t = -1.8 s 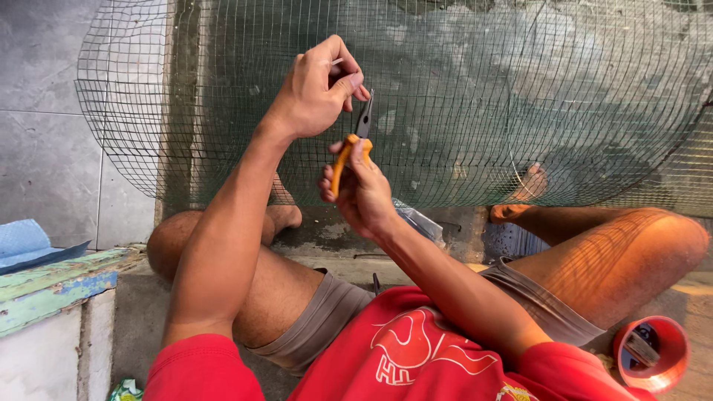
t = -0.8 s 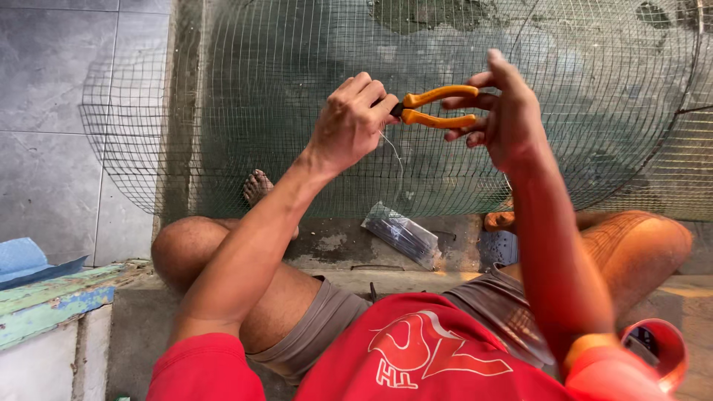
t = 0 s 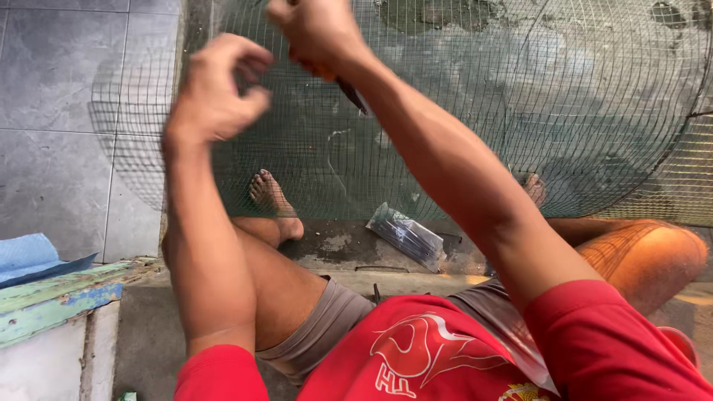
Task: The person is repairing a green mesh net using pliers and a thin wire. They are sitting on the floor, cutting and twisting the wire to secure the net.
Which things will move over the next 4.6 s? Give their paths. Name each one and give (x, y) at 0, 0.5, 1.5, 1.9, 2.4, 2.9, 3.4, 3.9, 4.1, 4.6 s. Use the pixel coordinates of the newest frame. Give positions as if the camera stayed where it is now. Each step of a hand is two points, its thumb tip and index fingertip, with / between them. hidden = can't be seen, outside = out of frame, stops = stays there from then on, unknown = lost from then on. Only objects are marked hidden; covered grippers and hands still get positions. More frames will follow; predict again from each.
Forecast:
orange-handled needle-nose pliers: (332, 76) (327, 130) (347, 157) (350, 157) (353, 156) (354, 152) (405, 121) (395, 130) (399, 149) (428, 183)
thin silver wire: (331, 154) (364, 128) (377, 135) (370, 124) (370, 128) (370, 127) (379, 98) (379, 95) (380, 110) (370, 103)
green wire mesh net: (407, 111) (407, 111) (414, 121) (410, 121) (415, 123) (416, 125) (417, 124) (417, 120) (416, 122) (413, 128)
left hand: (256, 91)/(262, 62) (297, 77)/(287, 72) (350, 125)/(347, 119) (352, 120)/(341, 120) (357, 122)/(348, 123) (357, 123)/(347, 120) (349, 116)/(349, 102) (363, 107)/(368, 86) (358, 116)/(363, 100) (356, 101)/(349, 96)
right hand: (278, 11)/(295, 46) (276, 178)/(278, 155) (314, 201)/(306, 193) (316, 201)/(331, 155) (359, 174)/(357, 180) (384, 142)/(341, 165) (399, 93)/(421, 144) (399, 137)/(385, 147) (406, 154)/(393, 162) (445, 207)/(441, 152)

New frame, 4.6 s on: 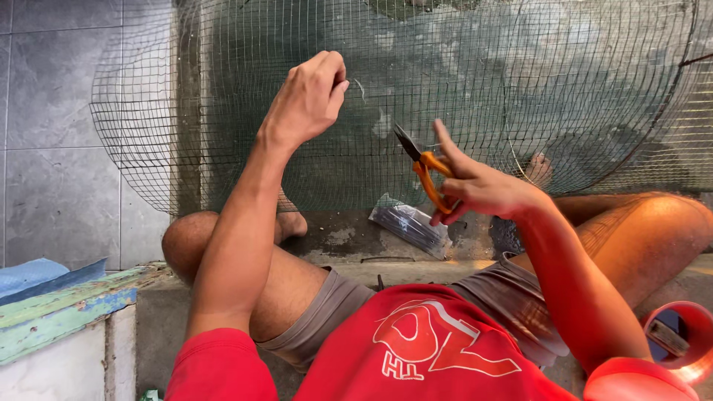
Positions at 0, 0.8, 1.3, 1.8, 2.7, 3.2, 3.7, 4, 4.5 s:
orange-handled needle-nose pliers: (424, 163) (413, 194) (481, 186) (465, 181) (396, 210) (389, 209) stops
thin silver wire: (358, 85) (325, 175) (313, 191) (352, 209) (342, 239) (350, 244) (351, 246) (347, 246) (345, 235)
green wire mesh net: (403, 107) (405, 103) (424, 77) (428, 105) (400, 132) stops
left hand: (343, 83)/(335, 79) (341, 103)/(342, 101) (333, 111)/(336, 109) (364, 170)/(363, 167) (368, 178)/(367, 179) (369, 185)/(367, 185) (370, 186)/(368, 186) (371, 187)/(368, 188) (393, 189)/(411, 212)
right hand: (442, 186)/(436, 129) (422, 203)/(411, 193) (505, 187)/(475, 181) (499, 174)/(471, 171) (399, 213)/(389, 214) (392, 213)/(384, 212) (391, 215)/(380, 217) (398, 208)/(378, 219) (398, 221)/(403, 215)

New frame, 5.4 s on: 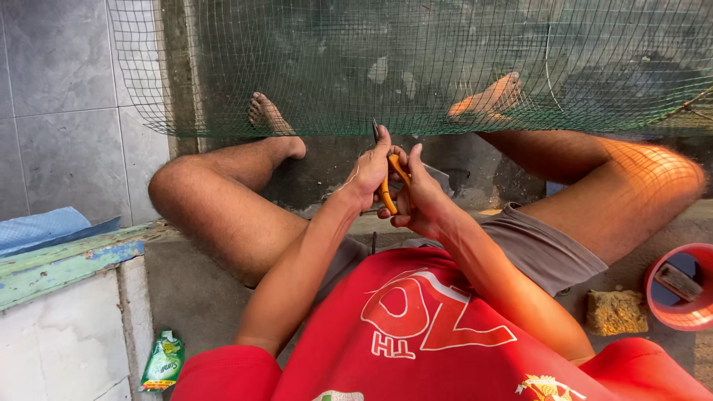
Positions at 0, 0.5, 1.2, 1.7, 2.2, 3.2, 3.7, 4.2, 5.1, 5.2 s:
orange-handled needle-nose pliers: (387, 164) (384, 152) (383, 170) (382, 164) (378, 147) (387, 158) (382, 147) (388, 166) (398, 158) (405, 157)
thin silver wire: (349, 178) (341, 173) (331, 166) hidden hidden (348, 168) hidden hidden (363, 98) (361, 100)
left hand: (378, 126)/(399, 162) (394, 134)/(398, 159) (355, 119)/(374, 158) (351, 125)/(379, 159) (381, 121)/(392, 152) (361, 127)/(395, 153) (397, 128)/(392, 162) (352, 124)/(378, 148) (350, 129)/(365, 132) (347, 133)/(358, 135)
right hand: (419, 140)/(377, 161) (400, 159)/(402, 164) (421, 145)/(378, 182) (424, 147)/(383, 187) (396, 153)/(405, 160) (429, 144)/(385, 186) (393, 167)/(388, 196) (421, 149)/(388, 186) (403, 184)/(394, 174) (405, 179)/(398, 173)

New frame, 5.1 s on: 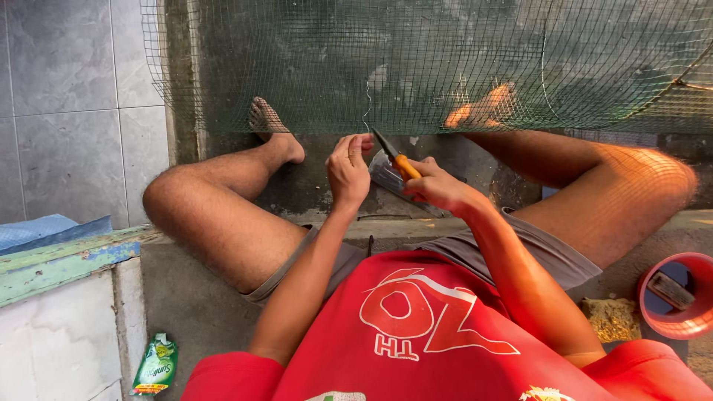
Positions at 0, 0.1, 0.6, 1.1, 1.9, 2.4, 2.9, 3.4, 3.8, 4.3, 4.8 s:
orange-handled needle-nose pliers: (401, 163) (408, 161) (387, 159) (380, 151) (374, 153) (373, 153) (382, 150) (386, 154) (387, 157) (392, 151) (411, 155)
thin silver wire: (368, 102) (366, 104) (320, 152) (318, 150) (317, 151) (317, 149) (312, 150) hidden hidden hidden (371, 101)
left hand: (354, 133)/(368, 136) (351, 137)/(362, 139) (353, 147)/(373, 150) (349, 146)/(367, 163) (349, 148)/(368, 164) (350, 147)/(369, 163) (363, 148)/(360, 146) (363, 124)/(395, 145) (365, 127)/(392, 142) (372, 128)/(399, 141) (366, 118)/(376, 143)
right hand: (405, 189)/(397, 178) (408, 183)/(401, 177) (394, 169)/(379, 168) (385, 158)/(372, 161) (381, 160)/(366, 165) (379, 162)/(365, 164) (398, 142)/(386, 165) (405, 149)/(424, 155) (421, 136)/(384, 172) (419, 133)/(389, 148) (416, 174)/(409, 164)

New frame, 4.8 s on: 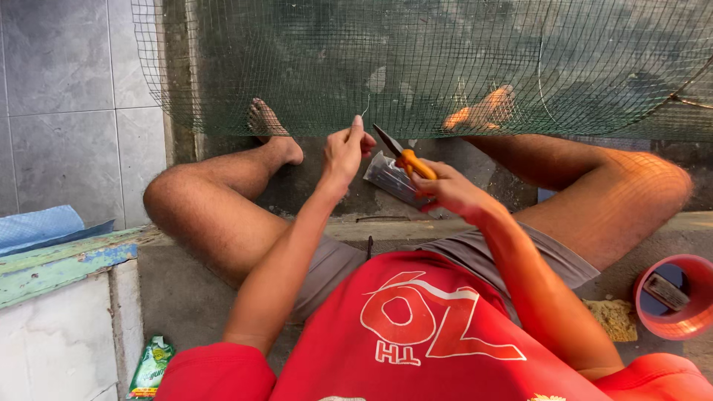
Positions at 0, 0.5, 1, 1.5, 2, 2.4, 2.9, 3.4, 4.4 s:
orange-handled needle-nose pliers: (407, 157) (403, 135) (393, 138) (410, 150) (387, 139) (378, 120) (378, 120) (377, 129) (373, 129)
thin silver wire: (367, 102) (314, 103) (297, 97) (299, 97) (299, 98) (302, 99) (306, 108) (309, 105) (309, 95)
left hand: (361, 119)/(371, 144) (359, 101)/(357, 117) (352, 99)/(349, 116) (351, 106)/(346, 118) (357, 109)/(352, 123) (359, 113)/(353, 126) (363, 125)/(350, 137) (361, 133)/(353, 140) (357, 129)/(350, 134)
right hand: (411, 176)/(404, 166) (412, 141)/(401, 150) (402, 146)/(386, 147) (401, 165)/(411, 156) (377, 152)/(389, 146) (368, 129)/(377, 128) (370, 128)/(365, 131) (369, 144)/(364, 139) (368, 135)/(355, 143)

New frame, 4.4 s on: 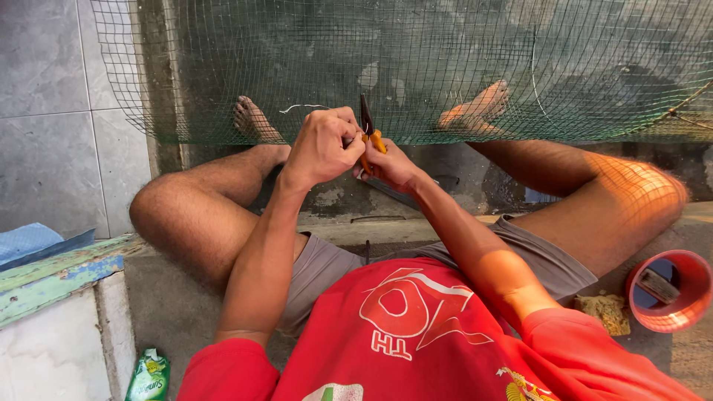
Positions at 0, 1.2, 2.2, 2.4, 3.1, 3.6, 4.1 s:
orange-handled needle-nose pliers: (371, 136) (370, 141) (451, 124) (449, 130) (467, 107) (412, 153) (397, 121)
thin silver wire: (310, 106) (306, 105) (315, 127) (289, 112) (298, 90) (289, 66) (300, 68)
left hand: (357, 139)/(350, 144) (354, 138)/(341, 147) (372, 121)/(363, 133) (338, 110)/(337, 123) (353, 122)/(354, 126) (328, 105)/(321, 101) (354, 100)/(341, 94)
right hand: (366, 143)/(352, 150) (364, 149)/(366, 166) (436, 131)/(429, 107) (435, 133)/(433, 118) (454, 107)/(450, 90) (406, 159)/(407, 153) (406, 134)/(412, 126)

